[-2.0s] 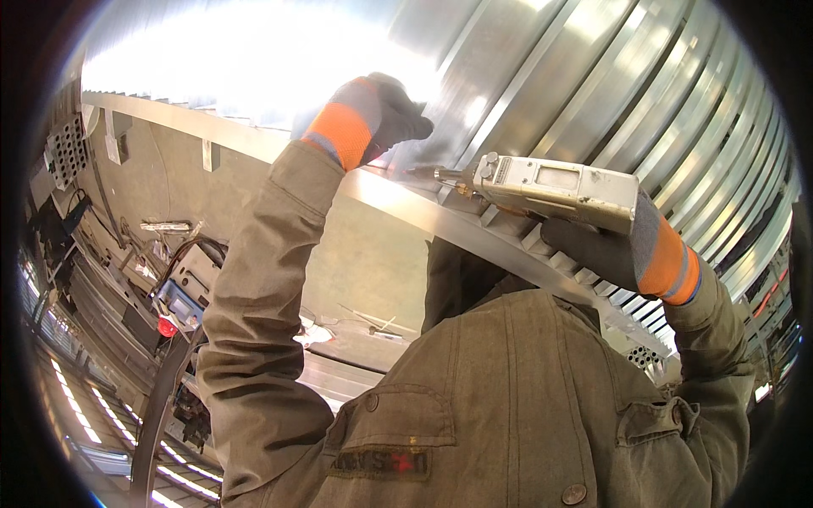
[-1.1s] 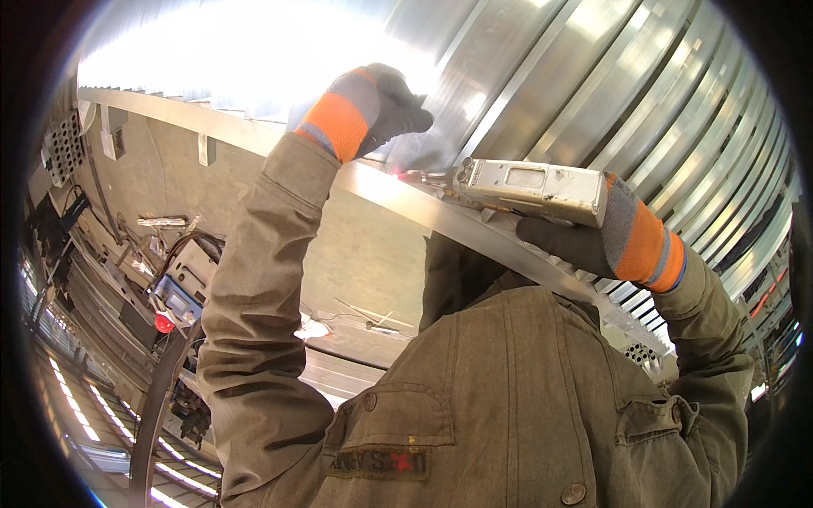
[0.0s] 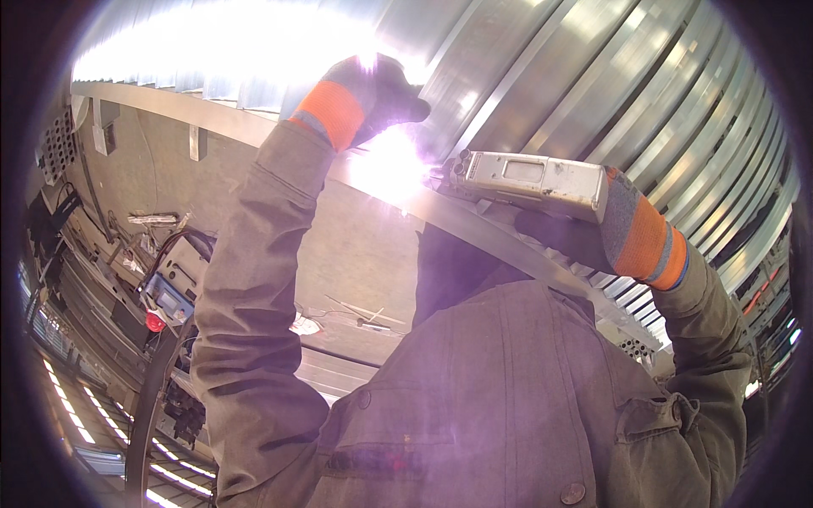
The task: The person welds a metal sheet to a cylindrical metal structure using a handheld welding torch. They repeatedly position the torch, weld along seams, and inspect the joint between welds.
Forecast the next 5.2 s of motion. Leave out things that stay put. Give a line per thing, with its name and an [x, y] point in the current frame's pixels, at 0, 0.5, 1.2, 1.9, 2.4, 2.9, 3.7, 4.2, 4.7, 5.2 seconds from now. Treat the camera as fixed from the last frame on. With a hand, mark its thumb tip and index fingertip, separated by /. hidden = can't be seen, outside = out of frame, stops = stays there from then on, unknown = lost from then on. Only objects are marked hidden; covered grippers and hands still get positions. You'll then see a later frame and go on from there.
handheld laser welding torch with cable: [523, 180] [529, 179] [532, 180] [527, 179] [509, 177] [600, 225] [534, 186] [526, 176] stops
left hand: [420, 112]/[394, 113] [412, 110]/[390, 108] [415, 112]/[393, 108] [419, 99]/[390, 109] [424, 111]/[398, 109] [446, 107]/[428, 115] [477, 130]/[441, 125] [484, 136]/[453, 122] [478, 132]/[453, 118] [489, 129]/[454, 120]
right hand: [539, 220]/[511, 181] [531, 226]/[515, 193] [540, 223]/[519, 185] [541, 220]/[512, 195] [512, 227]/[506, 194] [590, 273]/[585, 228] [546, 240]/[541, 204] [527, 227]/[525, 190] [531, 216]/[526, 181] [519, 231]/[508, 187]

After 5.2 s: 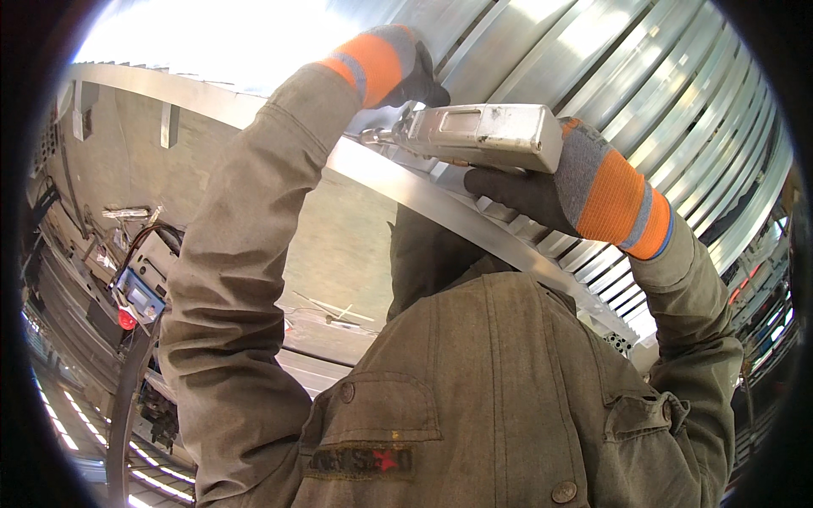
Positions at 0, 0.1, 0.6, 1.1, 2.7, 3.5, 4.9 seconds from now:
handheld laser welding torch with cable: [475, 133] [473, 133] [479, 133] [484, 136] [547, 169] [524, 167] [527, 173]
left hand: [448, 96]/[413, 90] [445, 94]/[410, 89] [444, 89]/[410, 85] [448, 98]/[411, 92] [430, 96]/[395, 87] [430, 93]/[393, 83] [420, 94]/[393, 88]
right hand: [474, 189]/[463, 146] [475, 185]/[462, 144] [475, 190]/[459, 142] [483, 185]/[472, 146] [544, 221]/[532, 176] [523, 215]/[512, 174] [526, 214]/[507, 173]

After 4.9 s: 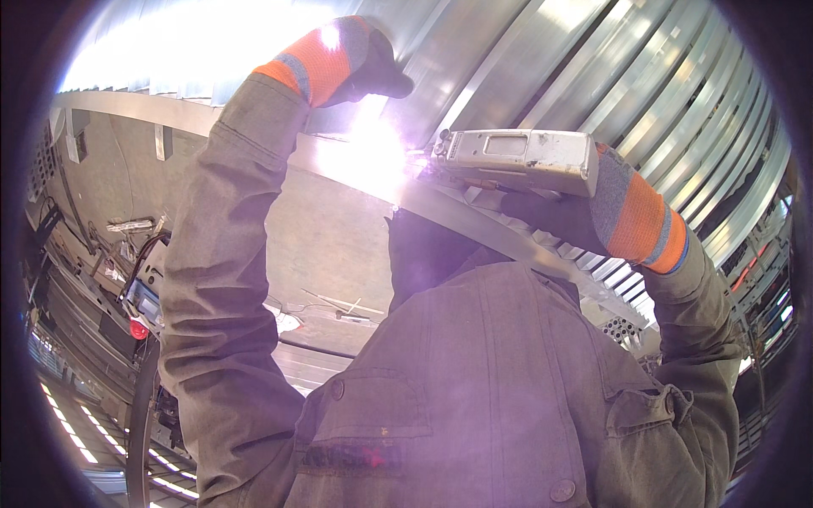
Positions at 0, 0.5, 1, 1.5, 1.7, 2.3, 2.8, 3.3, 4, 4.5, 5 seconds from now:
handheld laser welding torch with cable: [511, 157] [515, 161] [516, 163] [510, 165] [495, 169] [590, 226] [609, 227] [643, 248] [559, 117] stops
left hand: [398, 85]/[369, 82] [399, 88]/[372, 84] [402, 88]/[375, 82] [407, 89]/[375, 82] [412, 85]/[384, 78] [459, 103]/[426, 98] [465, 109]/[428, 97] [437, 123]/[434, 113] [326, 211]/[328, 202] [303, 193]/[304, 190] [361, 208]/[356, 207]
right hand: [512, 202]/[490, 160] [513, 201]/[492, 165] [501, 201]/[482, 166] [508, 207]/[492, 172] [510, 214]/[495, 175] [576, 258]/[567, 215] [582, 257]/[573, 218] [623, 264]/[646, 216] [553, 165]/[560, 148] [470, 235]/[483, 220] [458, 246]/[467, 233]

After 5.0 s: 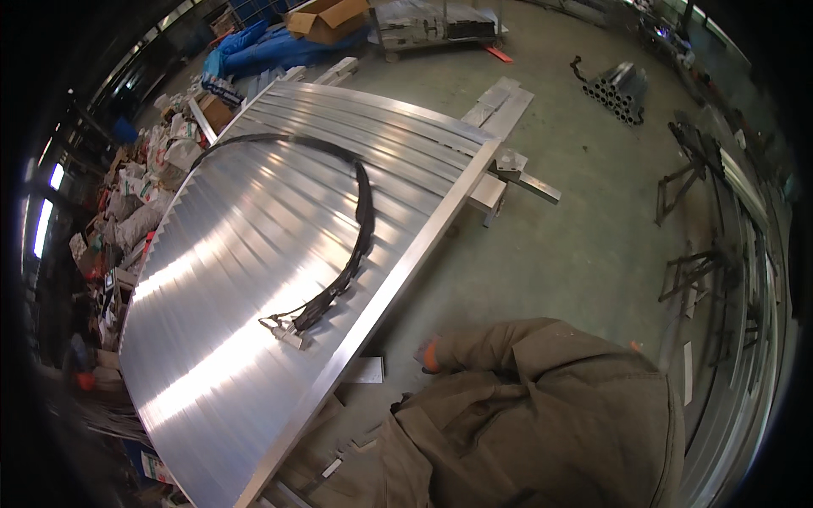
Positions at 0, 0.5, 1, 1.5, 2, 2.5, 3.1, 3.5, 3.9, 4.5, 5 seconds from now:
red-handled pliers: hidden hidden hidden hidden hidden hidden [357, 225] [281, 341] [282, 358] [283, 364] [299, 375]
left hand: [387, 426]/[391, 429] [406, 435]/[411, 441] [433, 434]/[435, 438] [427, 426]/[430, 429] [460, 428]/[460, 432] [441, 464]/[445, 473] [295, 374]/[301, 384] [313, 365]/[311, 379] [311, 365]/[313, 381] [305, 361]/[309, 372] [311, 373]/[313, 379]
right hand: [426, 368]/[424, 359] [487, 346]/[491, 342] [504, 320]/[506, 315] [504, 131]/[509, 134] [472, 140]/[480, 139] [470, 117]/[478, 116] [342, 190]/[338, 202] [260, 319]/[274, 329] [262, 350]/[280, 353] [271, 349]/[279, 352] [286, 364]/[293, 365]

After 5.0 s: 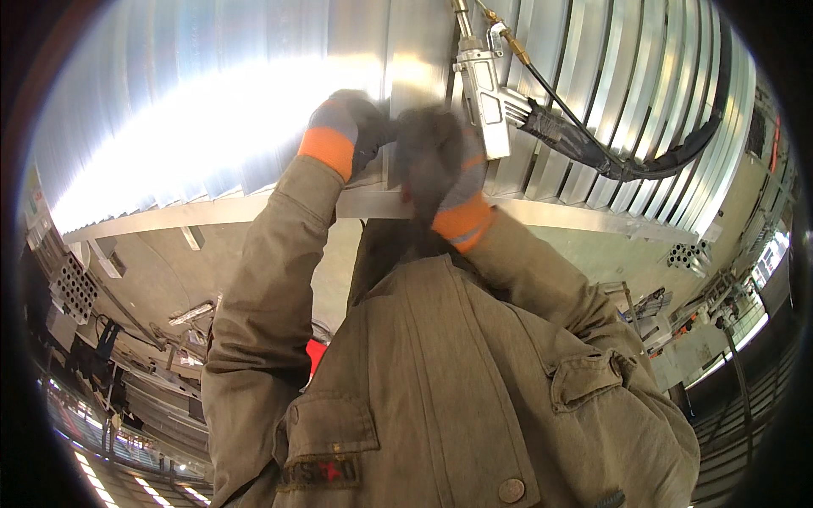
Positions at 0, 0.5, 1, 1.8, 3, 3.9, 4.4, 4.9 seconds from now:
red-handled pliers: [410, 190] [412, 182] [422, 163] [423, 176] [552, 179] hidden hidden [653, 289]
left hand: [384, 129]/[374, 134] [404, 126]/[375, 141] [403, 122]/[371, 136] [402, 122]/[369, 138] [397, 116]/[370, 134] [444, 152]/[420, 157] [435, 152]/[414, 146] [466, 180]/[447, 176]
right hand: [400, 134]/[403, 140] [415, 104]/[417, 100] [439, 94]/[430, 107] [428, 101]/[422, 124] [585, 113]/[565, 108] [660, 99]/[665, 96] [716, 110]/[712, 119] [671, 287]/[666, 285]

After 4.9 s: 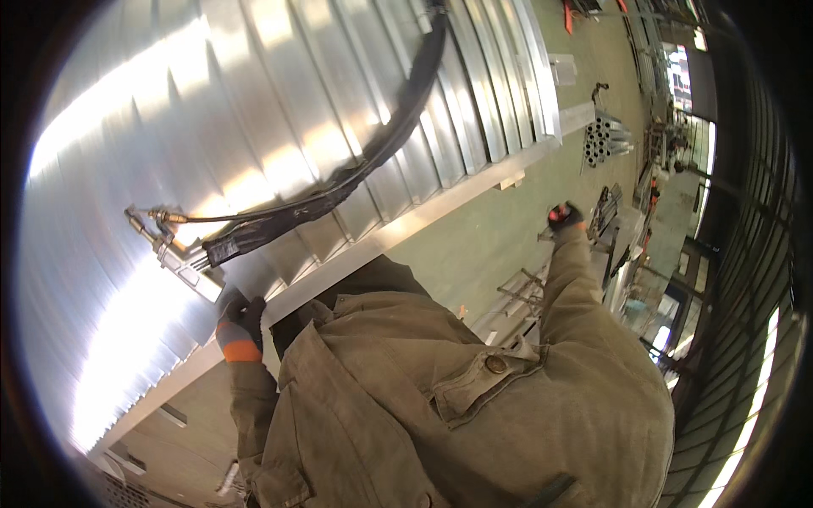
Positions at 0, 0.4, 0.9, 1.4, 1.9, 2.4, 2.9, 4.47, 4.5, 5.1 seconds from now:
red-handled pliers: [555, 218] [520, 229] [552, 186] [592, 125] [410, 183] [267, 245] [266, 269] [324, 223] [328, 223] [322, 231]
left hand: [258, 296]/[251, 299] [241, 298]/[234, 306] [224, 310]/[218, 318] [223, 298]/[222, 301] [236, 278]/[225, 281] [254, 266]/[248, 269] [256, 270]/[253, 274] [264, 282]/[264, 289] [270, 285]/[270, 289] [285, 254]/[281, 264]
right hand: [573, 201]/[567, 203] [533, 207]/[527, 211] [559, 167]/[552, 168] [611, 109]/[603, 108] [402, 136]/[390, 162] [249, 204]/[257, 230] [245, 242]/[249, 254] [318, 183]/[313, 210] [327, 180]/[321, 208] [316, 190]/[311, 206]

